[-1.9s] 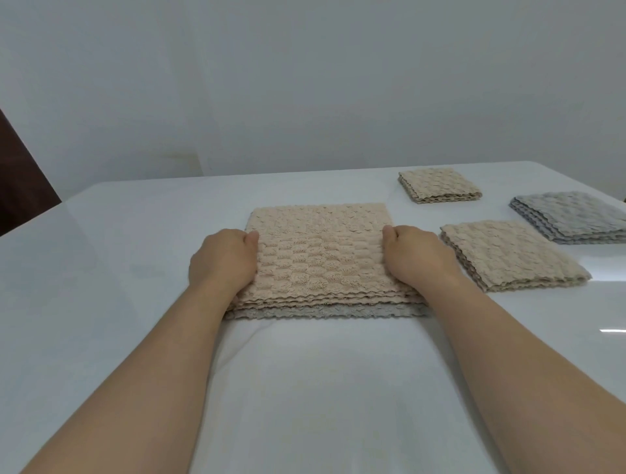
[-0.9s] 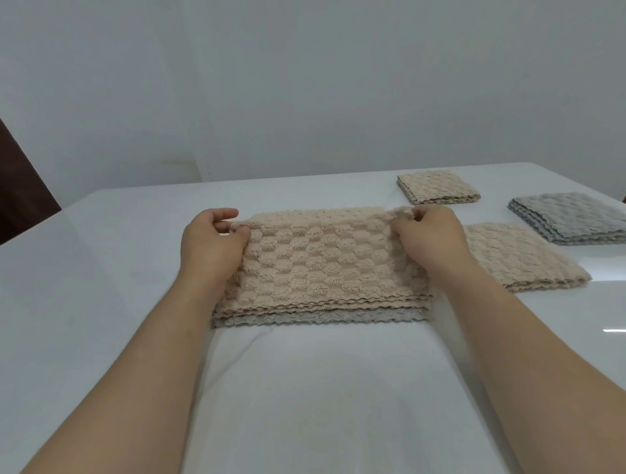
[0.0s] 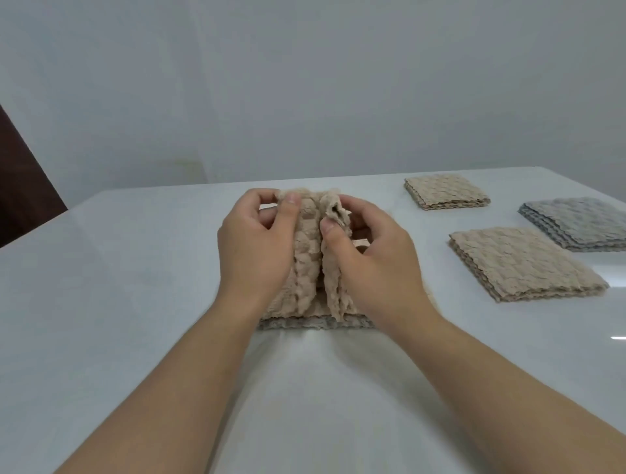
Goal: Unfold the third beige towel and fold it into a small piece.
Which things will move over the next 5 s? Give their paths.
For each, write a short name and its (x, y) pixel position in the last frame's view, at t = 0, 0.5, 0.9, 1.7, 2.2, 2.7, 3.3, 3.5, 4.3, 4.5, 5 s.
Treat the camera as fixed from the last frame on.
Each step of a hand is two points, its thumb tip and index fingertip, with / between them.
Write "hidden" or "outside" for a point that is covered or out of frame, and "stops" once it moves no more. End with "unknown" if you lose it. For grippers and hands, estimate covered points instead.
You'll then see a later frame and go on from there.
beige textured towel: (311, 249) (318, 255) (319, 255) (324, 259) (324, 259) (307, 236) (295, 253) (303, 269) (330, 271) (328, 269) (303, 245)
left hand: (292, 190)/(290, 203) (307, 197)/(314, 206) (305, 197)/(315, 204) (317, 204)/(325, 200) (326, 200)/(315, 184) (270, 188)/(271, 158) (264, 188)/(258, 154) (273, 198)/(268, 168) (306, 242)/(320, 230) (312, 239)/(320, 224) (272, 235)/(280, 237)
right hand: (326, 218)/(332, 195) (323, 221)/(330, 211) (330, 220)/(324, 206) (346, 218)/(333, 203) (347, 230)/(330, 203) (359, 222)/(359, 183) (322, 229)/(347, 256) (324, 220)/(355, 261) (361, 220)/(382, 209) (361, 217)/(378, 214) (336, 226)/(357, 214)

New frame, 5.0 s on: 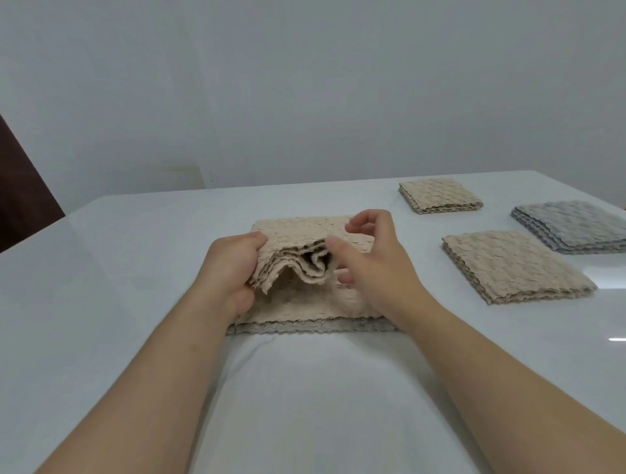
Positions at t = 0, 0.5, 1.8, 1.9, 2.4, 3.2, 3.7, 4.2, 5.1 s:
beige textured towel: (297, 250) (301, 249) (308, 248) (307, 248) (305, 245) (308, 238) (303, 234) (326, 249) (316, 257)
left hand: (267, 240)/(275, 242) (282, 240)/(285, 245) (291, 247)/(276, 232) (290, 246)/(276, 233) (275, 243)/(271, 231) (282, 243)/(274, 226) (283, 230)/(271, 199) (302, 251)/(303, 208) (286, 265)/(287, 225)
right hand: (329, 232)/(350, 219) (343, 254)/(326, 260) (330, 263)/(338, 272) (313, 262)/(334, 271) (338, 271)/(338, 260) (335, 266)/(339, 257) (371, 221)/(365, 231) (365, 216)/(352, 244) (347, 240)/(352, 205)

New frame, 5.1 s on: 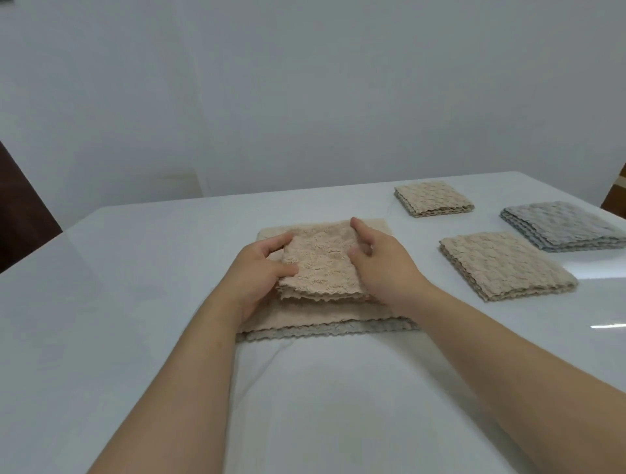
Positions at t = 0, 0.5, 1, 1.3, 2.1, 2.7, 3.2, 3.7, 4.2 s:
beige textured towel: (323, 262) (220, 217) (210, 217) (218, 220) (205, 221) stops
beige textured towel: (323, 311) (323, 311) (323, 311) (323, 311) (323, 311) (323, 311) (327, 272) (325, 279) (326, 277)
left hand: (297, 272)/(296, 233) (193, 226)/(199, 201) (181, 217)/(191, 211) (203, 207)/(203, 196) (230, 211)/(227, 201) (266, 268)/(266, 266) (272, 253)/(276, 246) (267, 277)/(289, 243) (267, 252)/(257, 236)
right hand: (353, 247)/(356, 213) (239, 216)/(238, 200) (225, 220)/(221, 217) (215, 205)/(221, 203) (274, 198)/(277, 215) (404, 241)/(408, 248) (393, 244)/(386, 240) (385, 257)/(357, 235) (391, 251)/(374, 216)

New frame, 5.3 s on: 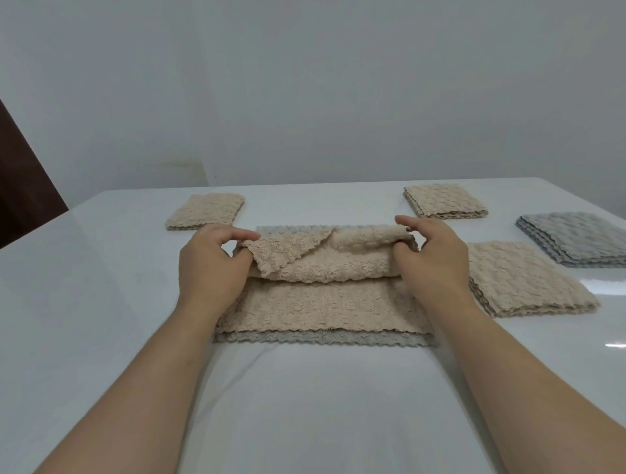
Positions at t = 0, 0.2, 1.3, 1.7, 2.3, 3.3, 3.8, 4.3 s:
beige textured towel: (325, 279) (325, 276) (323, 290) stops
left hand: (244, 248)/(259, 234) (241, 248)/(254, 232) (242, 234)/(259, 257) (258, 293)/(266, 264) (263, 309)/(275, 274) (284, 245)/(282, 232) (321, 279)/(315, 254) (285, 270)/(262, 254)
right hand: (404, 243)/(396, 214) (406, 242)/(394, 222) (396, 239)/(405, 269) (404, 271)/(390, 264) (400, 282)/(389, 276) (354, 261)/(353, 237) (330, 276)/(334, 253) (362, 265)/(389, 253)

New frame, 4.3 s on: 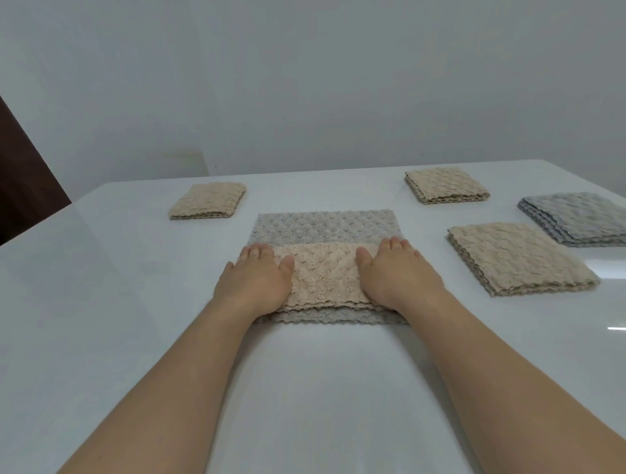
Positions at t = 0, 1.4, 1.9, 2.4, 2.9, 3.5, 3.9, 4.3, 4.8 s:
beige textured towel: (326, 275) (325, 275) (316, 250) (300, 255) (304, 263) (298, 241) (289, 247) (286, 260) (307, 252)
left hand: (287, 255)/(265, 241) (258, 236)/(251, 227) (241, 204)/(239, 201) (279, 204)/(290, 227) (293, 206)/(310, 223) (262, 187)/(275, 184) (244, 183)/(262, 184) (243, 190)/(255, 197) (256, 197)/(267, 203)
right hand: (363, 249)/(390, 237) (396, 230)/(402, 245) (383, 189)/(388, 190) (316, 218)/(331, 216) (316, 228)/(304, 222) (343, 201)/(348, 176) (326, 213)/(328, 234) (303, 249)/(339, 267) (339, 210)/(354, 199)

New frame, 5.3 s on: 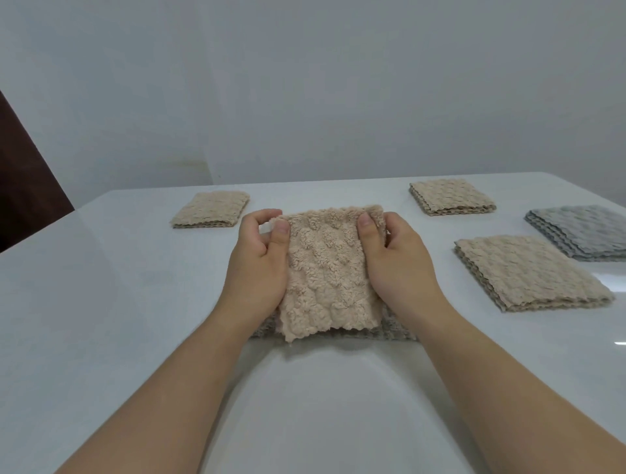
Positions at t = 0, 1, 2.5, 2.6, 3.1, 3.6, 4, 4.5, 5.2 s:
beige textured towel: (329, 272) (312, 257) (317, 263) (310, 261) (302, 256) (297, 254) (299, 254) (296, 250) (324, 254)
left hand: (281, 216)/(283, 209) (285, 252)/(292, 244) (287, 261)/(295, 239) (279, 259)/(288, 239) (268, 258)/(280, 236) (270, 236)/(275, 239) (264, 251)/(278, 246) (254, 254)/(270, 243) (294, 251)/(308, 217)
right hand: (365, 212)/(371, 241) (334, 250)/(355, 213) (353, 269)/(345, 267) (350, 262)/(342, 264) (327, 271)/(338, 273) (333, 281)/(336, 271) (332, 275)/(338, 270) (344, 262)/(329, 224) (364, 217)/(346, 250)

